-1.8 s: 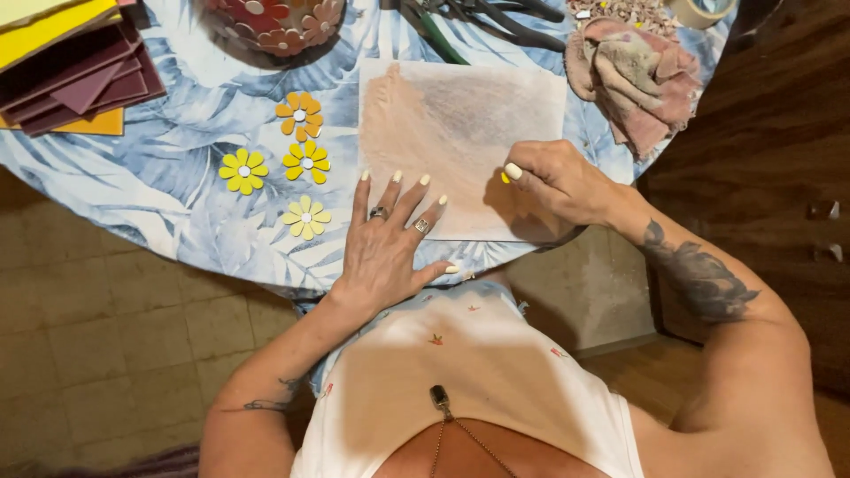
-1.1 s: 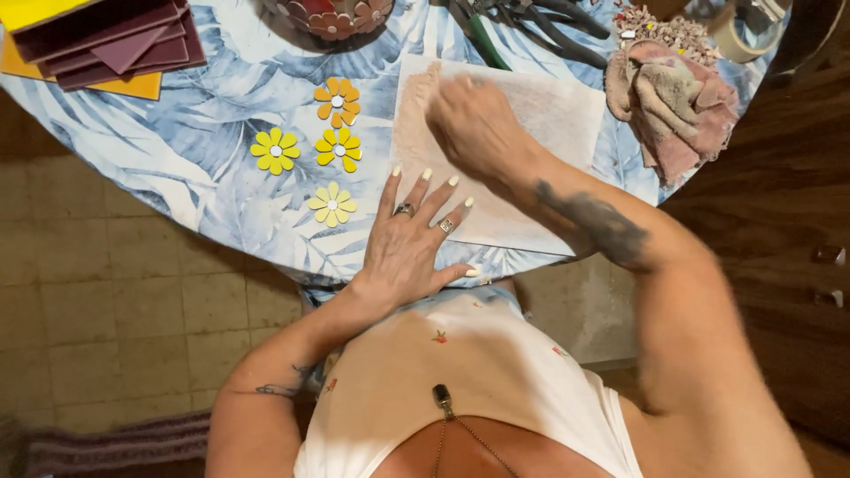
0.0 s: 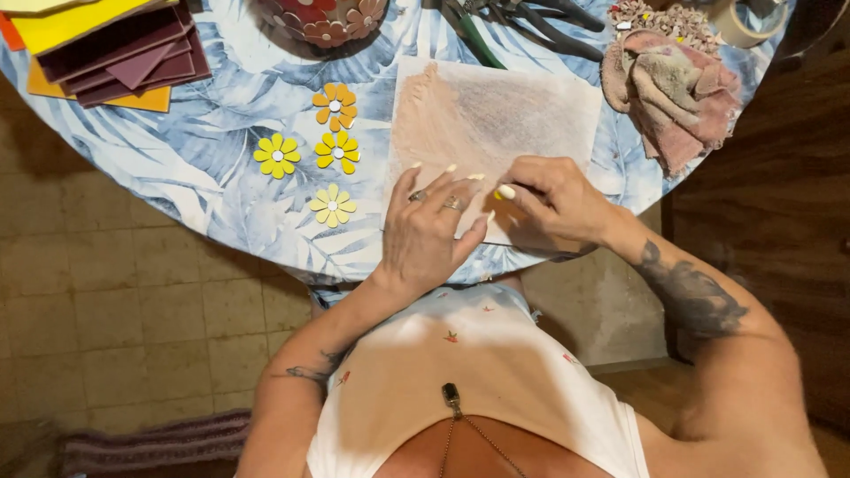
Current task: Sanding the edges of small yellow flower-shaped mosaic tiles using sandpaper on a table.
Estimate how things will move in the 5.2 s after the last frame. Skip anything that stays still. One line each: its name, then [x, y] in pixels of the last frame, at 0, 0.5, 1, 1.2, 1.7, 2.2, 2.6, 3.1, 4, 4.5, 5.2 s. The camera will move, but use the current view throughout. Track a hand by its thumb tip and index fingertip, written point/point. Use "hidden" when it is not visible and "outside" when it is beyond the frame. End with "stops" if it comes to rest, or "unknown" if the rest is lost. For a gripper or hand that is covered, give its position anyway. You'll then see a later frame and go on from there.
yellow teardrop petal tile: [498, 195] [417, 84] hidden hidden hidden [499, 202] [508, 195] hidden hidden [498, 197] [492, 207]
left hand: [486, 216]/[480, 187] [471, 255]/[466, 203] [470, 262]/[467, 204] [473, 261]/[466, 202] [477, 244]/[466, 199] [493, 214]/[498, 196] [495, 216]/[486, 197] [474, 257]/[474, 204] [477, 266]/[473, 207] [489, 226]/[483, 183] [493, 212]/[495, 197]
right hand: [501, 191]/[509, 199] [428, 80]/[434, 95] [510, 205]/[515, 202] [421, 102]/[428, 103] [552, 181]/[551, 177] [503, 201]/[508, 216] [506, 200]/[512, 206] [439, 111]/[443, 134] [452, 154]/[463, 154] [503, 199]/[504, 218] [494, 206]/[498, 225]

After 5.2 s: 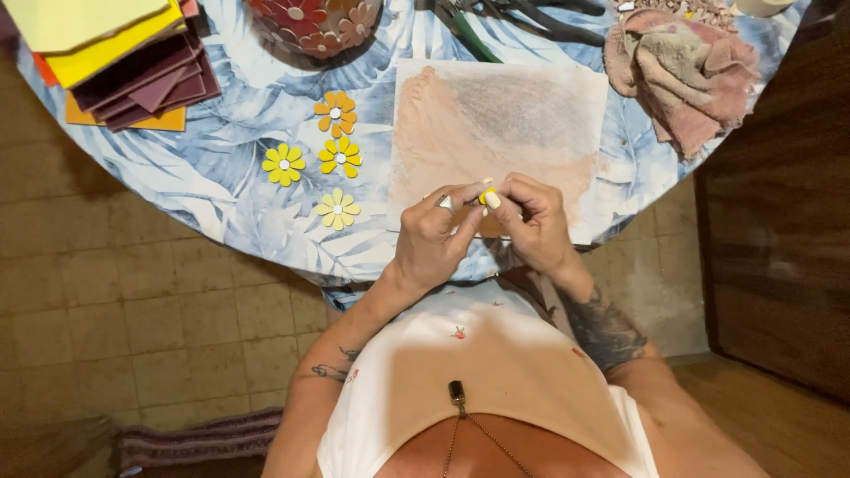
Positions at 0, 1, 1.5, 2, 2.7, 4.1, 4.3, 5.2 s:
left hand: [485, 203]/[486, 188] [474, 246]/[461, 206] [483, 206]/[481, 191] [482, 207]/[486, 194] [476, 216]/[477, 175] [467, 210]/[467, 188] [464, 204]/[466, 191] [457, 210]/[466, 191]
right hand: [487, 197]/[494, 216] [566, 199]/[564, 195] [490, 197]/[481, 216] [479, 196]/[486, 223] [483, 190]/[480, 226] [488, 193]/[480, 220] [483, 198]/[472, 223] [476, 214]/[462, 223]

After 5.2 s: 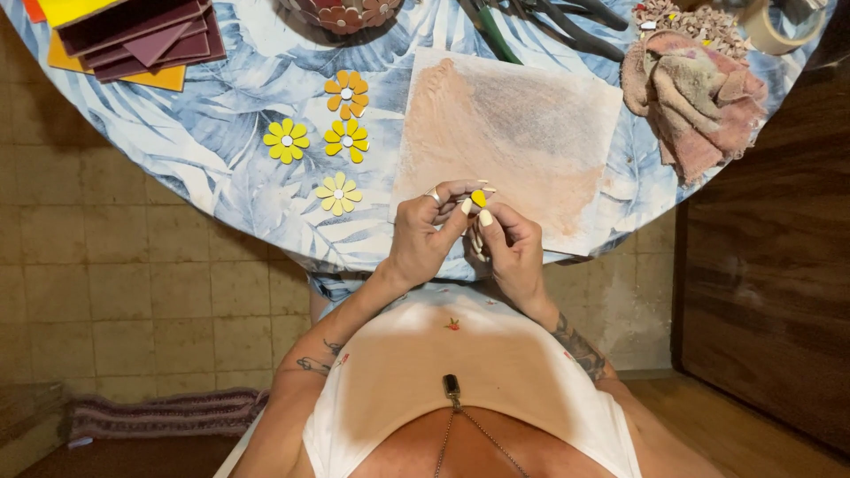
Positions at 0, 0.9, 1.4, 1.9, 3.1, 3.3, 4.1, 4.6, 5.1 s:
yellow teardrop petal tile: [478, 198] [450, 214] [400, 171] [356, 132] [337, 128] [338, 132] [350, 137] [358, 140] [358, 140]
yellow teardrop petal tile: [333, 149] [333, 149] [333, 149] [333, 149] [333, 149] [325, 149] [383, 171] [479, 195] [484, 197]
left hand: [466, 207]/[477, 188] [416, 218]/[422, 208] [277, 172]/[288, 166] [281, 157]/[271, 138] [302, 143]/[287, 129] [295, 143]/[280, 132] [344, 162]/[334, 163] [480, 206]/[484, 171] [488, 201]/[485, 187]
right hand: [484, 213]/[469, 220] [455, 202]/[454, 221] [350, 141]/[355, 140] [373, 145]/[371, 121] [323, 146]/[332, 127] [321, 147]/[327, 129] [386, 169]/[372, 170] [486, 181]/[484, 197] [491, 191]/[483, 206]

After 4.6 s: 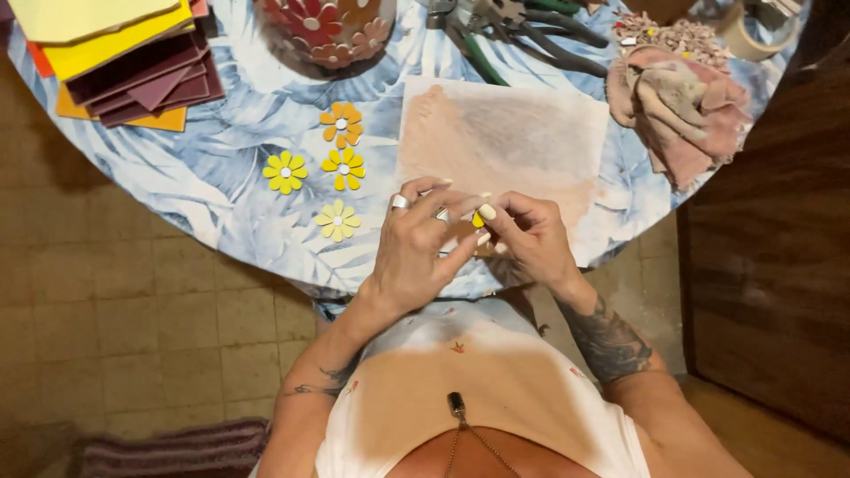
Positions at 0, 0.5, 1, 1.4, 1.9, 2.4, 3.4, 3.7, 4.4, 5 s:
yellow teardrop petal tile: [478, 219] [484, 221] hidden hidden hidden hidden hidden hidden [530, 215] [514, 218]
left hand: [480, 233]/[481, 201] [487, 228]/[483, 215] [488, 281]/[487, 230] [482, 292]/[483, 230] [488, 300]/[484, 234] [490, 309]/[483, 234] [492, 316]/[484, 236] [493, 314]/[484, 235] [513, 231]/[527, 199] [511, 232]/[499, 226]
right hand: [484, 208]/[483, 223] [489, 218]/[483, 232] [547, 227]/[559, 230] [431, 135]/[436, 139] [529, 217]/[534, 216] [546, 230]/[551, 227] [417, 137]/[425, 132] [552, 232]/[554, 230] [548, 218]/[547, 234] [532, 215]/[530, 231]

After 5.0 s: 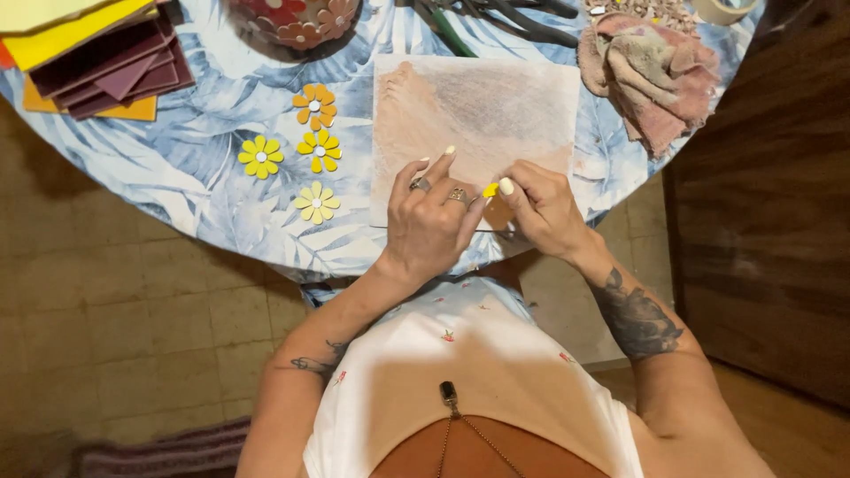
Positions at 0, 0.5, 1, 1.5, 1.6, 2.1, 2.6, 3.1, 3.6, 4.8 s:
yellow teardrop petal tile: [490, 190] [475, 206] hidden hidden hidden hidden hidden hidden [486, 175] [474, 189]
left hand: [484, 200]/[473, 194] [477, 219]/[461, 219] [472, 251]/[463, 211] [469, 265]/[459, 207] [467, 262]/[458, 205] [469, 269]/[457, 209] [470, 284]/[457, 208] [473, 278]/[460, 206] [478, 200]/[471, 174] [467, 205]/[466, 182]
right hand: [503, 180]/[504, 198] [478, 198]/[492, 215] [512, 209]/[526, 203] [380, 92]/[396, 95] [429, 117]/[434, 135] [390, 102]/[398, 99] [476, 177]/[483, 174] [561, 197]/[562, 201] [491, 171]/[493, 192] [481, 176]/[485, 203]

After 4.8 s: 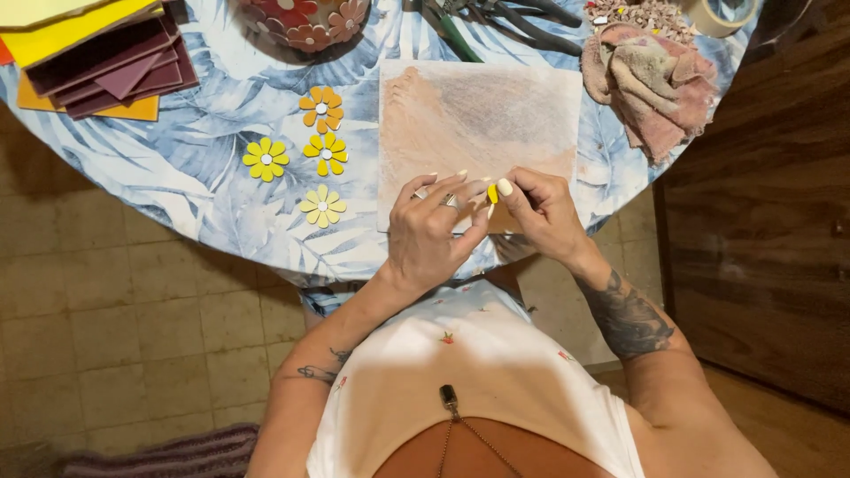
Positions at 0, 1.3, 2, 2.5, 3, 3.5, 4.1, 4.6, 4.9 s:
left hand: [486, 210]/[486, 187] [465, 261]/[457, 211] [465, 249]/[457, 203] [471, 207]/[467, 183] [475, 206]/[471, 194] [458, 261]/[452, 207] [461, 266]/[454, 208] [462, 270]/[453, 209] [460, 273]/[451, 211]
right hand: [500, 181]/[503, 208] [448, 177]/[454, 177] [555, 155]/[560, 156] [480, 192]/[491, 203] [481, 190]/[497, 206] [438, 164]/[448, 169] [509, 208]/[528, 203] [467, 195]/[471, 191] [498, 210]/[512, 204]

